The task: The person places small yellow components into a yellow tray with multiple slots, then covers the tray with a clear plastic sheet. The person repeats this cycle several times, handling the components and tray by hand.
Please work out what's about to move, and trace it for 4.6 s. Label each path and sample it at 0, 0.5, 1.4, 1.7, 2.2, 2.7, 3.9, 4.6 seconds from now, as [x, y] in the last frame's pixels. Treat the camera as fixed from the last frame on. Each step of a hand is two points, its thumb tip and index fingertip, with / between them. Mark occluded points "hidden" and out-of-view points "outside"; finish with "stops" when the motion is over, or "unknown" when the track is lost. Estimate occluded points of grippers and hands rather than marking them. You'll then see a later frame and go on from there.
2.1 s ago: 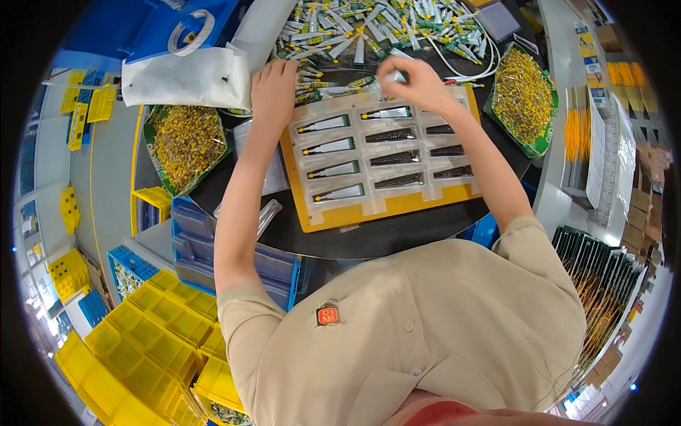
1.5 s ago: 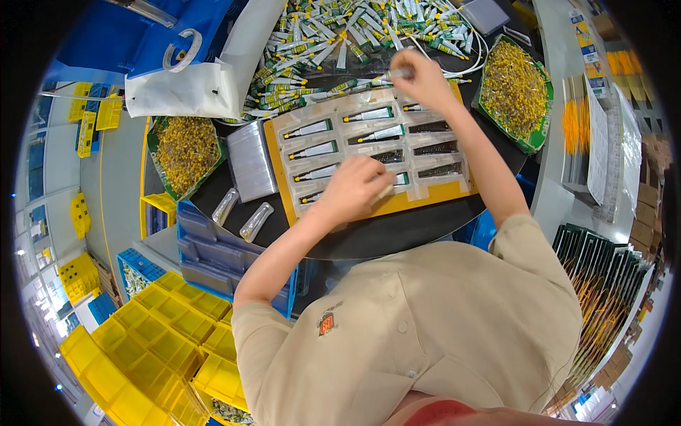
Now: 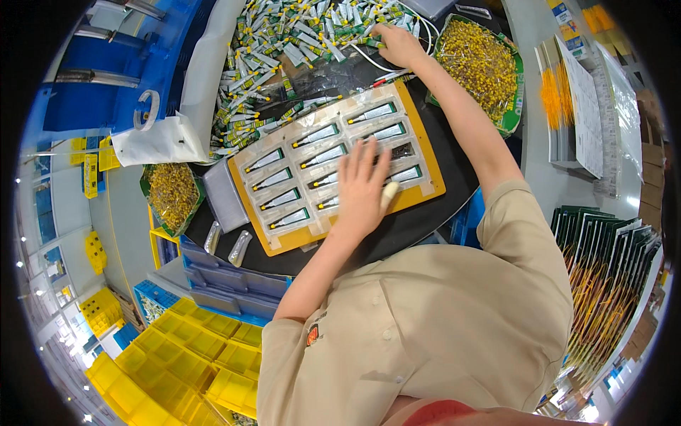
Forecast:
glue tube with yellow cap: [372, 40] [398, 149] hidden hidden [391, 160] stops
left hand: [390, 185]/[384, 156] [398, 186]/[382, 142] [399, 156]/[396, 111] [417, 118]/[418, 74] [435, 81]/[441, 66] [441, 71]/[443, 68] [483, 85]/[482, 75] [288, 164]/[302, 167]
right hand: [383, 45]/[373, 34] [413, 151]/[402, 146] [455, 80]/[451, 63] [456, 85]/[450, 66] [460, 90]/[457, 74] [474, 98]/[472, 87] [491, 72]/[490, 63] [329, 141]/[312, 137]

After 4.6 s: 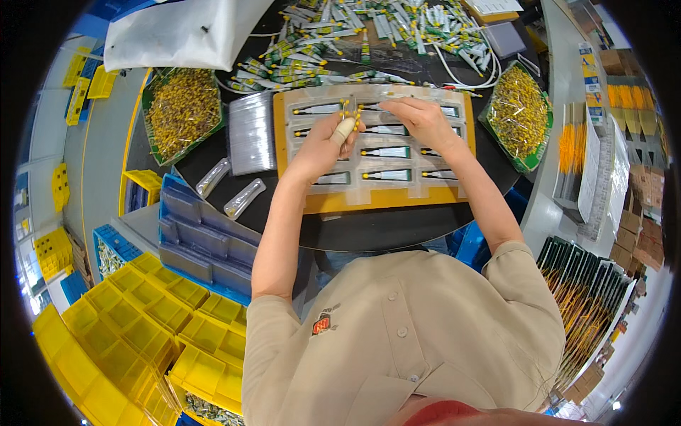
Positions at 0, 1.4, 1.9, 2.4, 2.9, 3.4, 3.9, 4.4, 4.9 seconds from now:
left hand: [354, 121]/[365, 129] [140, 118]/[139, 115] [163, 113]/[161, 108] [326, 163]/[338, 147] [320, 190]/[326, 172] [342, 226]/[349, 209] [336, 170]/[334, 141] [351, 156]/[355, 136] [365, 162]/[385, 154]
right hand: [395, 115]/[384, 104] [453, 133]/[452, 127] [338, 113]/[336, 106] [339, 137]/[332, 127] [399, 152]/[396, 142] [398, 168]/[396, 158] [391, 132]/[386, 121] [440, 179]/[437, 166] [392, 134]/[391, 125]

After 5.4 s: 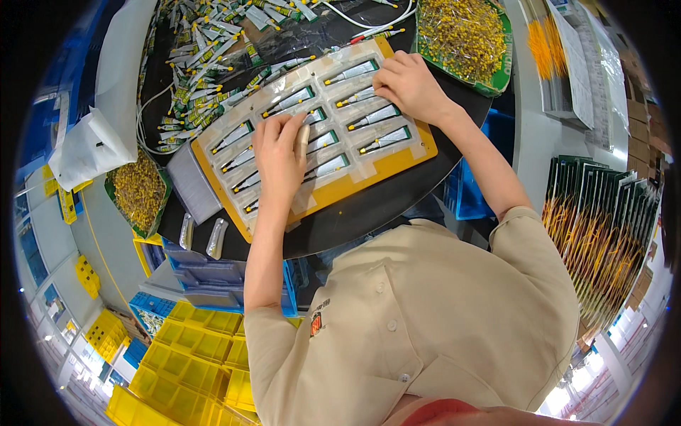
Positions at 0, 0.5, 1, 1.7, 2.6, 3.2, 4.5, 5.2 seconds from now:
yellow slotted tray: [311, 133] [311, 133] [311, 133] [311, 133] [311, 133] [311, 133] [294, 138] [142, 165]
printed backing card: hidden hidden hidden hidden [591, 94] [589, 64] [299, 158] [132, 169]
green box of yellow pins: [462, 38] [462, 38] [462, 38] [462, 38] [462, 38] [462, 38] [460, 56] [241, 216]
green box of yellow pins: [138, 194] [138, 194] [138, 194] [138, 194] [138, 194] [138, 194] [131, 173] [279, 55]
flat stack of clear plastic: [194, 183] [194, 183] [194, 183] [194, 183] [194, 183] [194, 183] [178, 164] hidden
flat stack of clear plastic: hidden hidden hidden hidden hidden hidden outside [328, 135]
left hand: [300, 136]/[305, 117] [342, 115]/[351, 107] [332, 133]/[336, 122] [372, 166]/[384, 135] [154, 193]/[147, 174] [323, 176]/[314, 145] [259, 152]/[227, 126] [322, 254]/[329, 240]
right hand: [378, 91]/[381, 86] [459, 34]/[460, 29] [366, 73]/[369, 71] [389, 97]/[385, 93] [567, 62]/[574, 63] [600, 70]/[601, 53] [486, 100]/[476, 92] [396, 135]/[394, 77]

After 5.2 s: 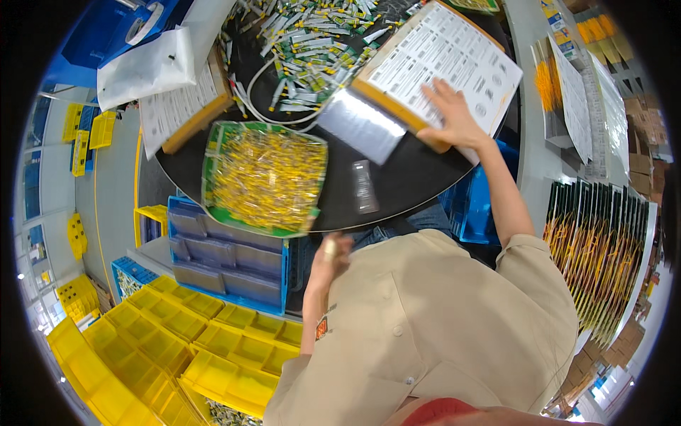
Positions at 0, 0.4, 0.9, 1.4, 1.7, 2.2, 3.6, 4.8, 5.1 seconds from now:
yellow slotted tray: [191, 101] [274, 15] outside outside hidden hidden hidden hidden hidden
yellow slotted tray: [428, 75] [367, 119] [358, 120] stops
printed backing card: [179, 104] [258, 18] outside outside hidden hidden hidden hidden hidden
printed backing card: [447, 72] [378, 130] [610, 183] [630, 275] hidden hidden hidden hidden hidden
green box of yellow pins: [265, 177] [182, 142] [175, 140] stops
green box of yellow pins: [336, 51] [481, 47] [481, 54] stops
flat stack of clear plastic: [361, 126] [257, 138] [238, 134] stops
stack of clear blister shells: hidden hidden hidden [230, 182] [332, 165] [283, 154] [336, 144] [380, 154] [406, 122]
left hand: [330, 239]/[337, 232] [208, 210]/[219, 203] [233, 175]/[218, 167] [242, 168]/[238, 166] [317, 176]/[318, 164] [287, 139]/[284, 146] [333, 127]/[335, 137] [380, 140]/[379, 147] [397, 102]/[396, 108]
right hand: [419, 135]/[423, 88] [318, 193]/[309, 137] unknown

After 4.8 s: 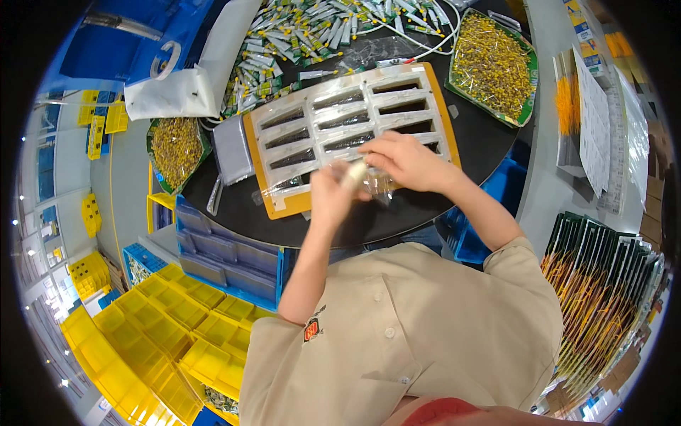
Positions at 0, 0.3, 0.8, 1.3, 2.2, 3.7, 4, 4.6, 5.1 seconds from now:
stack of clear blister shells: [367, 181] [399, 147] [393, 138] [386, 164] [372, 213] hidden hidden hidden hidden
glue tube with yellow cap: hidden hidden hidden hidden hidden hidden hidden [316, 123] [309, 179]
glue tube with yellow cap: hidden hidden hidden hidden hidden hidden hidden [302, 111] [290, 138]
glue tube with yellow cap: hidden hidden hidden hidden hidden hidden hidden [328, 102] [278, 117]
left hand: [367, 167]/[367, 173] [390, 125]/[390, 130] [386, 138]/[380, 128] [331, 188]/[299, 157] [373, 206]/[364, 191] [279, 28]/[283, 12] [297, 55]/[301, 44] [296, 145]/[299, 138] [299, 191]/[290, 190]
right hand: [371, 157]/[368, 147] [403, 79]/[406, 70] [403, 144]/[400, 135] [417, 123]/[420, 116] [389, 208]/[385, 197] [429, 97]/[420, 90] [413, 62]/[407, 54] [358, 100]/[350, 96] [306, 108]/[300, 105]

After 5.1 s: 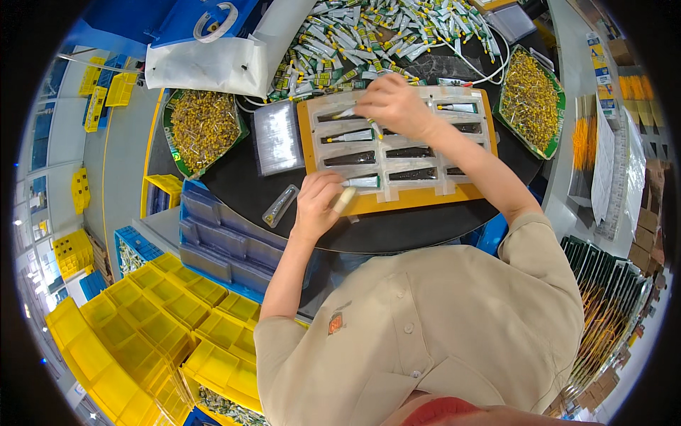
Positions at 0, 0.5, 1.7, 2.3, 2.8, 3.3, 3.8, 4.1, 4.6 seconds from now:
glue tube with yellow cap: [377, 129] [395, 103] [405, 109] stops
glue tube with yellow cap: hidden hidden hidden [420, 175] [406, 175] [406, 175] [406, 175] [406, 175] hidden
glue tube with yellow cap: hidden hidden hidden hidden [401, 79] [463, 168] [468, 169] [462, 173] [462, 173]
left hand: [350, 192]/[342, 190] [317, 113]/[319, 101] [358, 62]/[364, 51] [405, 164]/[419, 154] [403, 80]/[397, 67] [467, 169]/[462, 162] [466, 172]/[457, 152] [385, 161]/[363, 122] [542, 102]/[545, 83]
right hand: [368, 109]/[363, 105] [396, 110]/[395, 96] [398, 68]/[394, 57] [459, 121]/[457, 117] [454, 83]/[449, 74] [511, 97]/[507, 82] [514, 85]/[511, 73] [518, 91]/[517, 79] [535, 104]/[533, 96]

